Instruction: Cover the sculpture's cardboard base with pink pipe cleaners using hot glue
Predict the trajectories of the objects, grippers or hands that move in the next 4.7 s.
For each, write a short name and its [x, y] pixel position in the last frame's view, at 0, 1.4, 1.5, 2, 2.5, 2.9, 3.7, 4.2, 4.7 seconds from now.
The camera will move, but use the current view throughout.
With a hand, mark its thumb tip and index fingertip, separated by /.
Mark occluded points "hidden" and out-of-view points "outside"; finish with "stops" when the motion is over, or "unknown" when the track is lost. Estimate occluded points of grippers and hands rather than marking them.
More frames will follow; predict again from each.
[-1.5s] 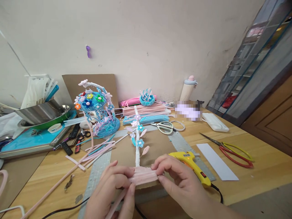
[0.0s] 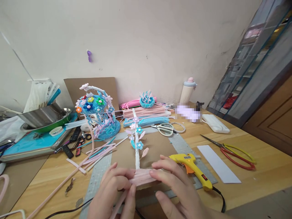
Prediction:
right hand: [159, 188]/[150, 174] [157, 181]/[153, 185] [156, 181]/[154, 185] [152, 184]/[150, 188] [156, 187]/[149, 181] [161, 184]/[150, 170] [178, 183]/[190, 160] [161, 176]/[160, 181] [157, 177]/[158, 183]

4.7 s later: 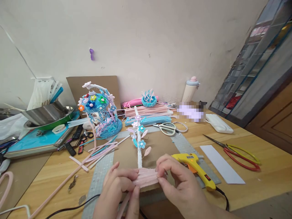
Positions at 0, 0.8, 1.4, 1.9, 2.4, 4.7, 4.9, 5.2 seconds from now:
long pink pipe cleaner: [124, 205] [122, 205] [119, 205] [120, 205] [120, 205] hidden hidden [118, 212]
right hand: [161, 176]/[162, 182] [154, 192]/[142, 174] [159, 188]/[141, 173] [159, 190]/[144, 174] [158, 190]/[142, 173] [154, 188]/[150, 192] [152, 187]/[150, 192] [151, 192]/[148, 187]

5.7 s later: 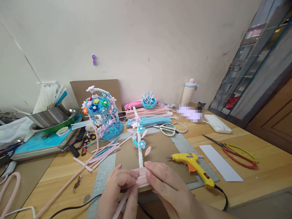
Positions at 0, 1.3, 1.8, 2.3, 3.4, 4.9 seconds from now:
long pink pipe cleaner: [121, 204] [120, 200] [118, 200] [117, 199] [117, 200] [121, 199]
left hand: [131, 184]/[137, 187] [130, 179]/[136, 183] [129, 178]/[132, 178] [130, 178]/[132, 174] [129, 178]/[133, 176] [139, 178]/[135, 170]
right hand: [161, 188]/[146, 174] [152, 191]/[143, 170] [154, 187]/[138, 171] [154, 181]/[137, 171] [153, 188]/[136, 174] [152, 181]/[137, 169]

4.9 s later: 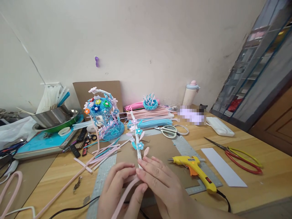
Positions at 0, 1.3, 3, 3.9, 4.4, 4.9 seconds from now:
long pink pipe cleaner: [121, 201] [121, 200] hidden [125, 209] [135, 209] [148, 212]
right hand: [153, 183]/[138, 171] [161, 183]/[143, 168] [156, 174]/[156, 180] [153, 172]/[153, 180] outside/[138, 172] [165, 209]/[157, 157]

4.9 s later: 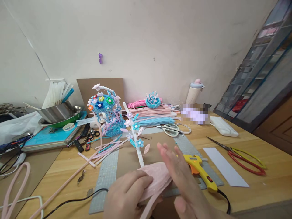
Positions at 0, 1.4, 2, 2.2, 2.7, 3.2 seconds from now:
long pink pipe cleaner: [150, 205] [153, 206] [154, 205] [156, 210] [156, 213] [139, 212]
left hand: [159, 194]/[152, 181] [160, 192]/[156, 179] [160, 196]/[155, 180] [161, 200]/[157, 183] [159, 205]/[156, 186] [140, 201]/[137, 179]
right hand: [167, 203]/[159, 153] [152, 161]/[139, 155] [152, 164]/[138, 158] [154, 166]/[140, 160] [178, 199]/[160, 171] [168, 190]/[153, 179]

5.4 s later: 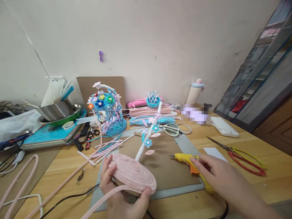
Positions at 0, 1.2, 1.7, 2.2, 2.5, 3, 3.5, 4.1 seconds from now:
pipe cleaner flower sculpture with round base: [136, 163] [139, 161] [143, 160] [146, 156] stops
long pink pipe cleaner: [101, 201] [101, 192] [113, 200] [113, 205] [120, 206] [124, 207] [127, 203] [129, 199]
yellow hot glue gun: hidden [224, 149] [214, 174] [205, 178] [199, 182] [200, 186] [204, 188] [210, 191]
left hand: [140, 181]/[117, 165] [147, 176]/[121, 150] [156, 181]/[134, 151] [161, 175]/[137, 150] [159, 174]/[137, 150] [165, 174]/[137, 149] [160, 173]/[138, 149] [157, 173]/[136, 149]

